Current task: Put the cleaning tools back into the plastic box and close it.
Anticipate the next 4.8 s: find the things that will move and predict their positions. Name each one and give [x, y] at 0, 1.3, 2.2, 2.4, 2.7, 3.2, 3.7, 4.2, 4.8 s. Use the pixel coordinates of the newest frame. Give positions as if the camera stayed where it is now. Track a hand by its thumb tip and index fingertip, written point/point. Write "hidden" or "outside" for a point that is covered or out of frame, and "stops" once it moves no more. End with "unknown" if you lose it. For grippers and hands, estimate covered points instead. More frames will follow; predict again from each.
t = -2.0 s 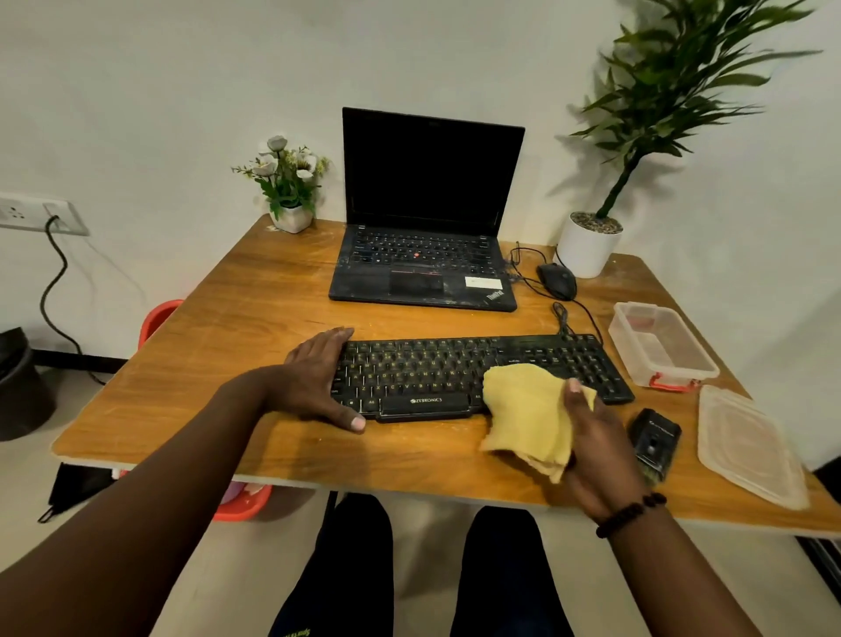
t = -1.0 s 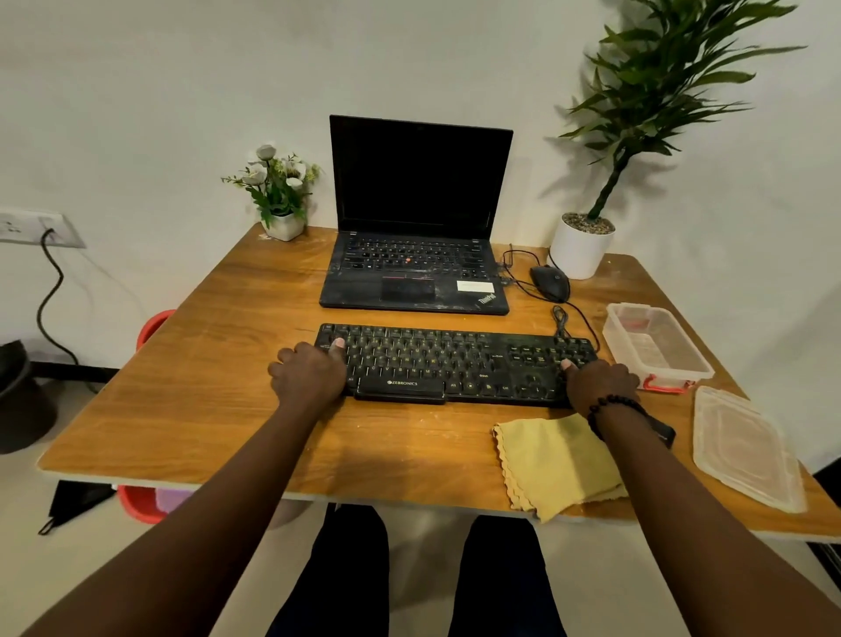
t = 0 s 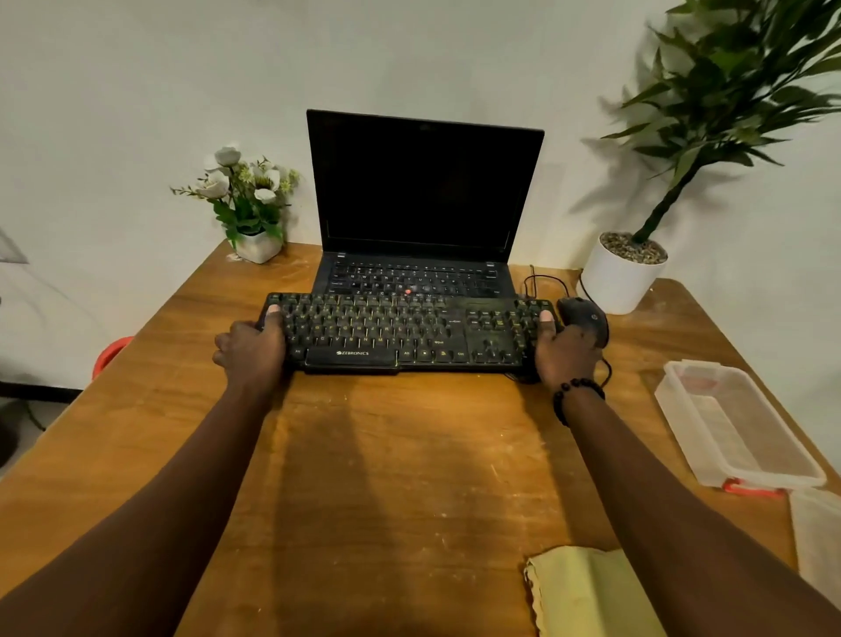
yellow cleaning cloth: [591, 602] [611, 632] [637, 510] [722, 491] outside [734, 430] [742, 390] [785, 448] [735, 428]
clear plastic box with red latches: [733, 428] [733, 428] [733, 428] [733, 428] [733, 428] [736, 433] [736, 436] [764, 443] [762, 442]
left hand: [270, 306]/[252, 325] [597, 595]/[576, 543] [658, 438]/[644, 424] [640, 406]/[630, 397] [664, 421]/[658, 422] [723, 434]/[707, 440] [721, 449]/[710, 441] [727, 450]/[715, 440] [716, 450]/[713, 441]
right hand: [548, 314]/[571, 332] [599, 588]/[595, 565] [673, 539]/[634, 483] [785, 509]/[748, 461] outside [730, 462]/[728, 453] [780, 401]/[749, 356] [744, 439]/[757, 471] [731, 456]/[705, 425]

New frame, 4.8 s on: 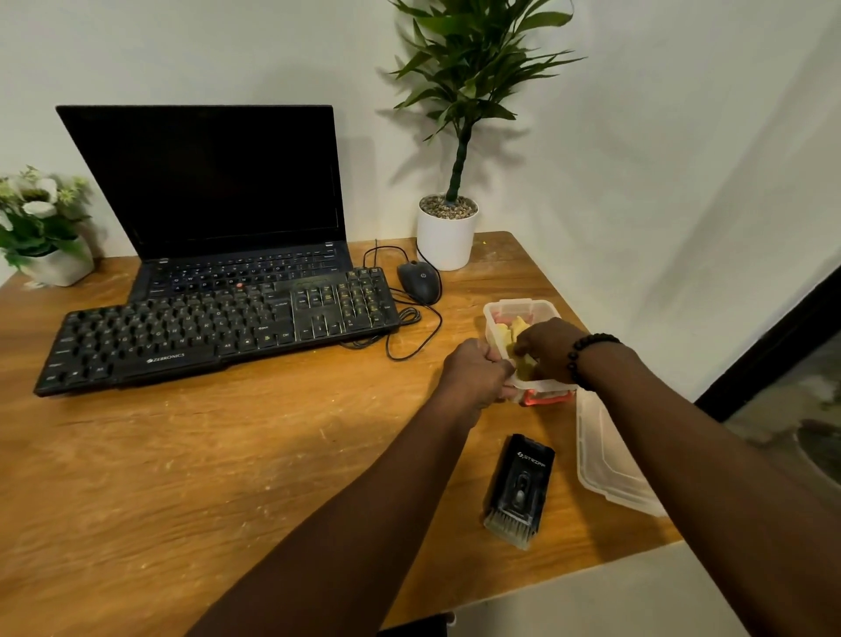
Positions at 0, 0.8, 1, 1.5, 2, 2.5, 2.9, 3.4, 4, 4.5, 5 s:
yellow cleaning cloth: [522, 344] [537, 363] [537, 363] [537, 363] [537, 363] [537, 363] [537, 363] [537, 363] [537, 363] hidden hidden
black cleaning brush: [519, 489] [511, 488] [501, 485] [479, 449] [495, 415] [515, 339] [522, 354] stops
translucent plastic lid: [612, 456] [612, 456] [612, 456] [612, 456] [612, 456] [612, 456] [612, 456] [628, 438] [574, 387] [530, 345] [529, 342]
left hand: [510, 366]/[505, 359] [512, 428]/[498, 438] [509, 431]/[492, 447] [478, 391]/[460, 406] [490, 372]/[473, 384] [492, 349]/[485, 354] [509, 362]/[500, 368] [511, 391]/[499, 394] [488, 353]/[494, 358] [495, 346]/[494, 354] [504, 347]/[495, 354]
right hand: [532, 369]/[516, 349] [482, 473]/[530, 465] [482, 463]/[493, 464] [477, 458]/[468, 451] [459, 439]/[510, 396] [513, 345]/[527, 318] [548, 354]/[552, 338] [616, 445]/[693, 466] [578, 316]/[575, 293] [569, 319]/[576, 304] [563, 329]/[564, 315]

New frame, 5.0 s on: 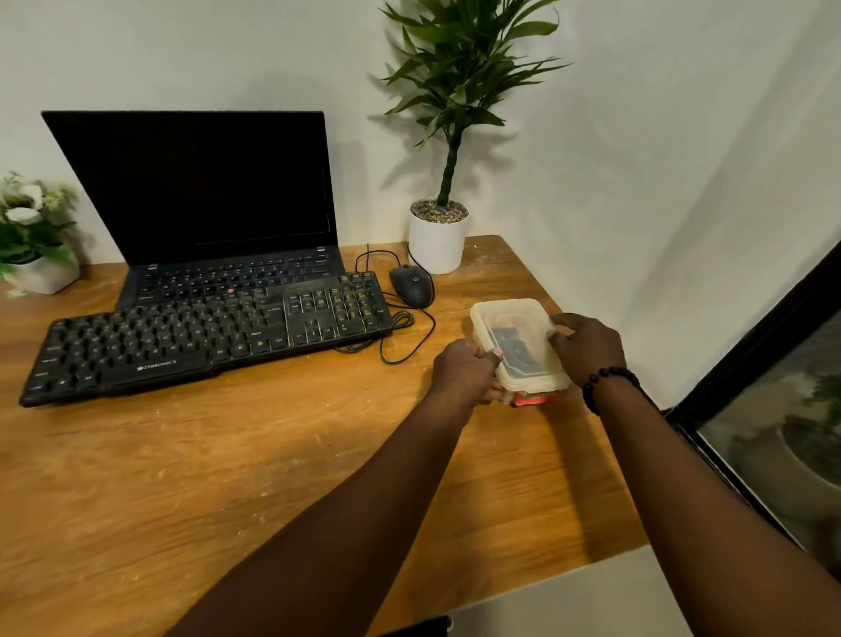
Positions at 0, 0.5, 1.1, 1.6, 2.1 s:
left hand: [497, 348]/[488, 356] [531, 375]/[529, 356] [539, 384]/[539, 361] [506, 335]/[502, 329] [491, 289]/[480, 308]
right hand: [555, 330]/[555, 316] [587, 355]/[565, 389] [555, 383]/[570, 378] [533, 347]/[543, 316] [504, 343]/[505, 321]

